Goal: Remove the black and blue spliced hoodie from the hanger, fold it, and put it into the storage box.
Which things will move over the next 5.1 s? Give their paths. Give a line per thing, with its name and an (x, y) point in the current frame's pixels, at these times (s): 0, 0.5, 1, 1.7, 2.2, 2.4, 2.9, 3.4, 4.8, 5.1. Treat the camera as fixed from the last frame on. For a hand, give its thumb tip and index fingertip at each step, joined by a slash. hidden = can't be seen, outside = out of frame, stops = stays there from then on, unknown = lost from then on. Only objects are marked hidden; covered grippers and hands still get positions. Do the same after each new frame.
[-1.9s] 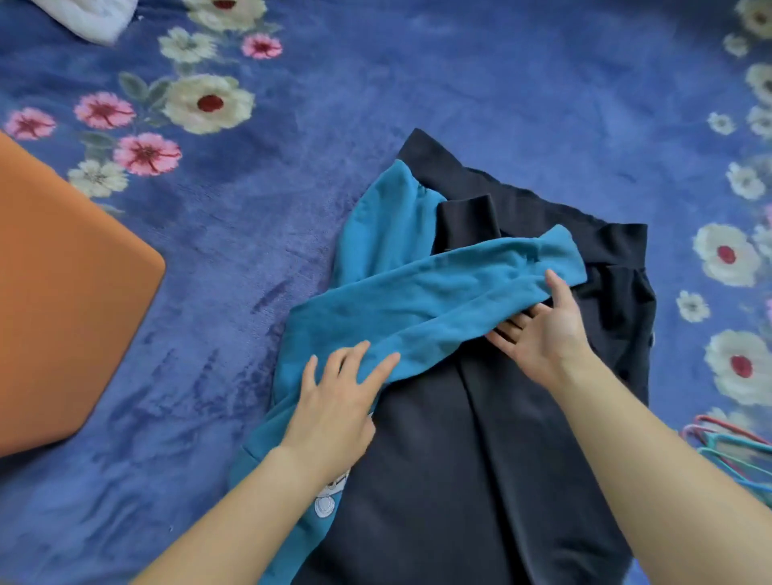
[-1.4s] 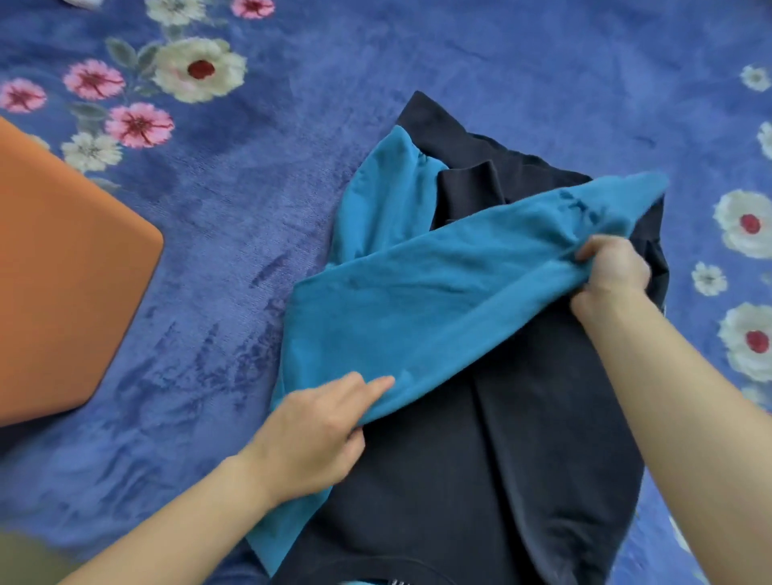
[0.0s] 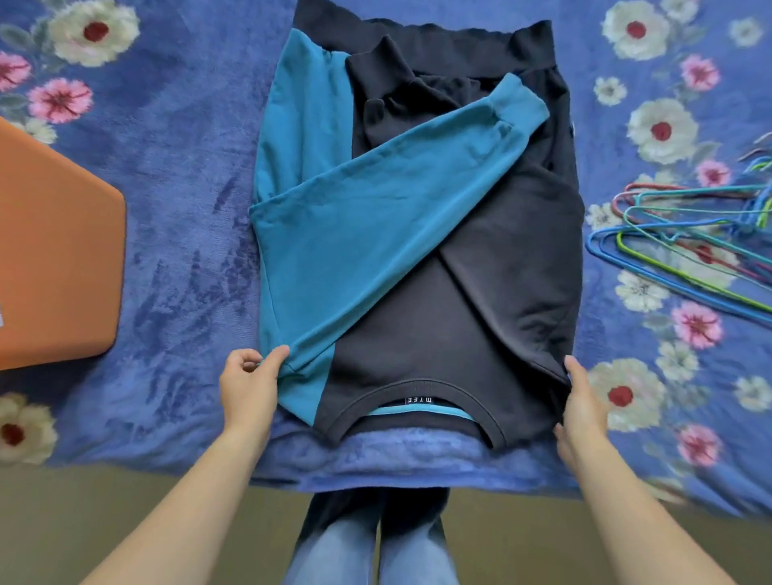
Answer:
black and blue sweatshirt: (416, 235) (418, 279) (431, 277) (426, 218) (422, 205) (423, 191) (419, 197) (423, 195) (420, 262) (379, 241)
left hand: (283, 344)/(268, 358) (281, 429)/(282, 417) (248, 340)/(254, 332) (303, 147)/(296, 150) (293, 91)/(282, 108) (316, 98)/(286, 70) (317, 194)/(287, 169) (265, 249)/(257, 258) (420, 275)/(404, 238) (360, 231)/(376, 229)
right hand: (556, 354)/(548, 375) (548, 441)/(551, 436) (616, 361)/(585, 346) (554, 155)/(557, 165) (540, 130)/(562, 119) (502, 148)/(522, 109) (530, 199)/(552, 173) (564, 262)/(572, 267) (545, 284)/(522, 292) (444, 236)/(427, 211)

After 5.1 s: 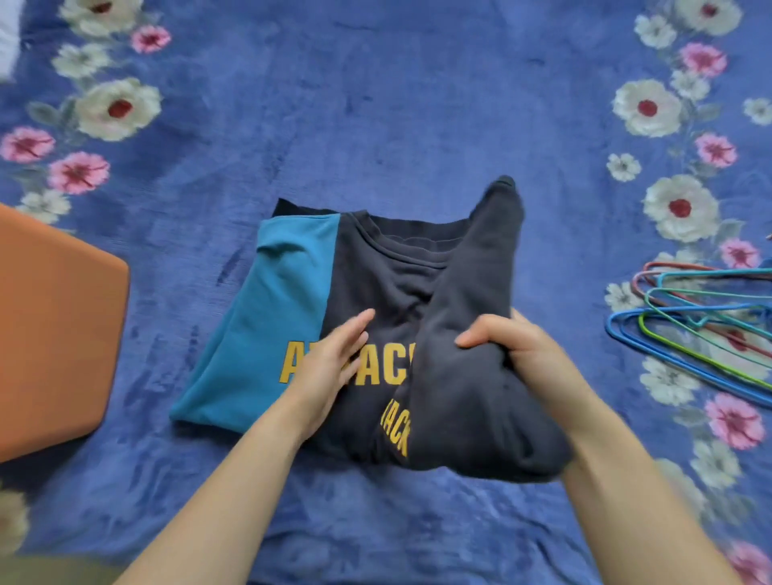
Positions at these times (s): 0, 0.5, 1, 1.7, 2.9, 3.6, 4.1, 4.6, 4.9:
black and blue sweatshirt: (380, 344) (304, 322) (312, 321) (308, 319) (302, 344) (313, 388) (317, 380) (322, 299) (299, 288)
left hand: (363, 315)/(380, 308) (252, 352)/(257, 331) (291, 247)/(280, 229) (278, 274)/(267, 239) (230, 364)/(239, 375) (181, 429)/(261, 404) (216, 408)/(274, 401) (241, 286)/(245, 314) (235, 285)/(233, 265)
right hand: (451, 343)/(433, 311) (292, 352)/(278, 342) (355, 287)/(373, 257) (338, 282)/(354, 244) (358, 393)/(377, 391) (433, 425)/(358, 412) (425, 434)/(377, 397) (396, 301)/(394, 301) (387, 277)/(378, 234)

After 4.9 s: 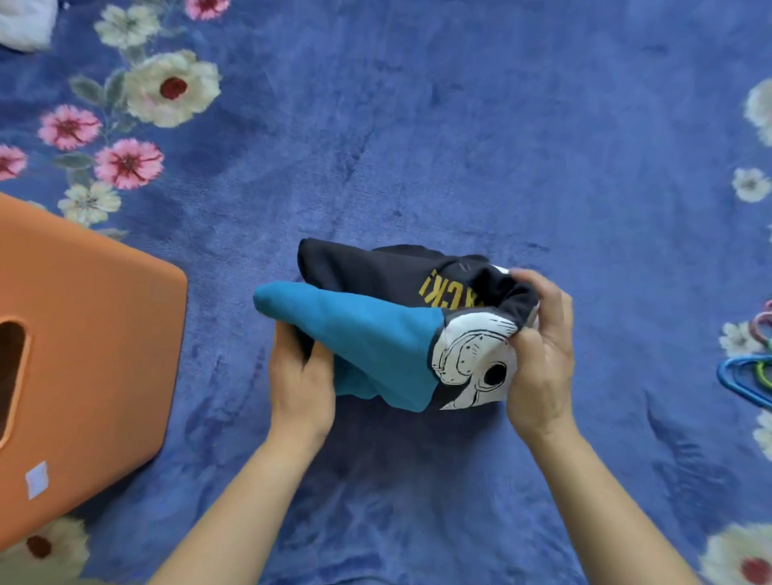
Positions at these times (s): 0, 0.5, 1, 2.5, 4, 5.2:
black and blue sweatshirt: (404, 332) (415, 310) (409, 314) (421, 429) outside outside
left hand: (333, 325)/(321, 294) (305, 265)/(307, 306) (291, 284)/(284, 295) (369, 394)/(357, 389) outside outside
right hand: (509, 325)/(505, 275) (496, 251)/(504, 282) (495, 235)/(511, 259) (441, 404)/(453, 385) outside outside

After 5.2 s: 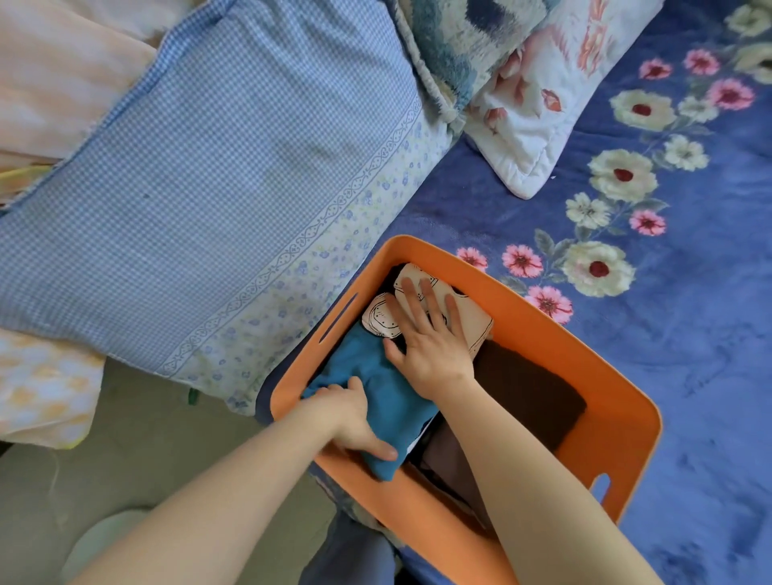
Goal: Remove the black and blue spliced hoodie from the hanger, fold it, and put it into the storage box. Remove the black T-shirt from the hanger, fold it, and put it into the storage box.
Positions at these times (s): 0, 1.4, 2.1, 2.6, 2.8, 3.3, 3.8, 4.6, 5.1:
black and blue sweatshirt: (392, 368) hidden hidden hidden hidden hidden hidden hidden (461, 425)

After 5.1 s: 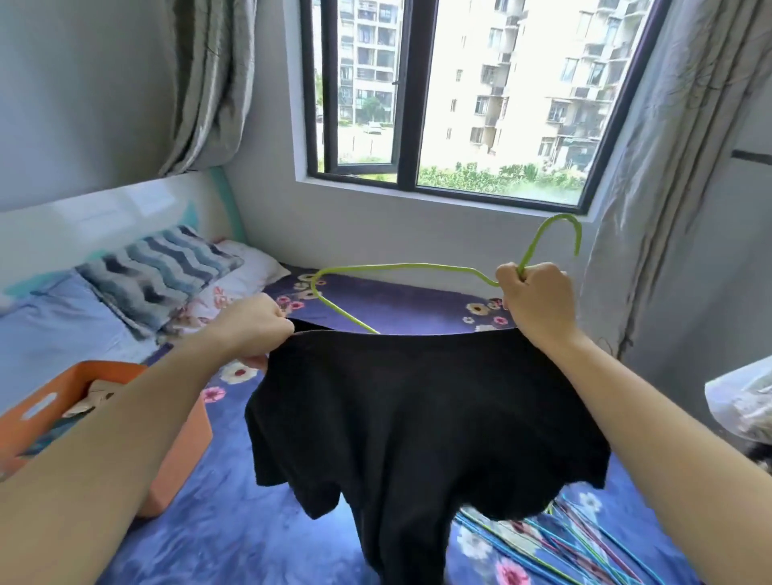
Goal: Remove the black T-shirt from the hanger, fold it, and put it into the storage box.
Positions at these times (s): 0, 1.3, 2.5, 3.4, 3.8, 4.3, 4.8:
black T-shirt: (422, 428) (374, 484) (376, 316) (380, 261) (352, 384) (345, 452) (344, 454)
lime green hanger: (507, 296) (533, 494) (533, 513) stops
left hand: (274, 330)/(276, 341) (372, 376)/(372, 381) (227, 190)/(246, 183) (276, 205)/(284, 201) (260, 394)/(255, 382) (230, 544)/(223, 516) outside/(365, 562)
right hand: (513, 265)/(512, 306) (447, 465)/(457, 467) (428, 283)/(424, 279) (454, 246)/(448, 229) (408, 437)/(404, 417) (386, 577)/(379, 571) (413, 485)/(423, 500)

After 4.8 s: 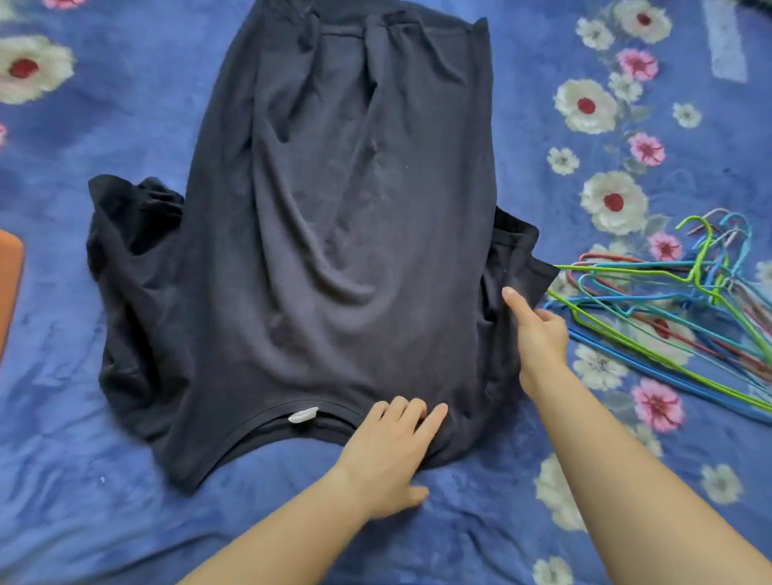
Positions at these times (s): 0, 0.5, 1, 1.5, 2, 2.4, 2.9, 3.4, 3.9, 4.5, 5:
black T-shirt: (344, 235) (350, 264) (390, 282) (395, 284) (404, 309) (396, 308) (381, 304) (399, 300) (390, 292) (398, 311) (388, 306)
left hand: (413, 511)/(427, 418) (443, 462)/(487, 411) (497, 517)/(516, 481) (230, 407)/(215, 439) (178, 439)/(149, 448) (105, 306)/(119, 342) (22, 382)/(21, 383) (195, 470)/(178, 444) (252, 564)/(270, 554) (104, 343)/(48, 346) (46, 355)/(48, 357)
right hand: (501, 292)/(515, 310) (580, 378)/(588, 383) (656, 428)/(636, 433) (507, 446)/(512, 474) (487, 457)/(536, 450) (268, 394)/(273, 342) (226, 437)/(236, 374) (378, 530)/(375, 486) (480, 567)/(469, 550) (340, 390)/(333, 384) (325, 361)/(320, 366)

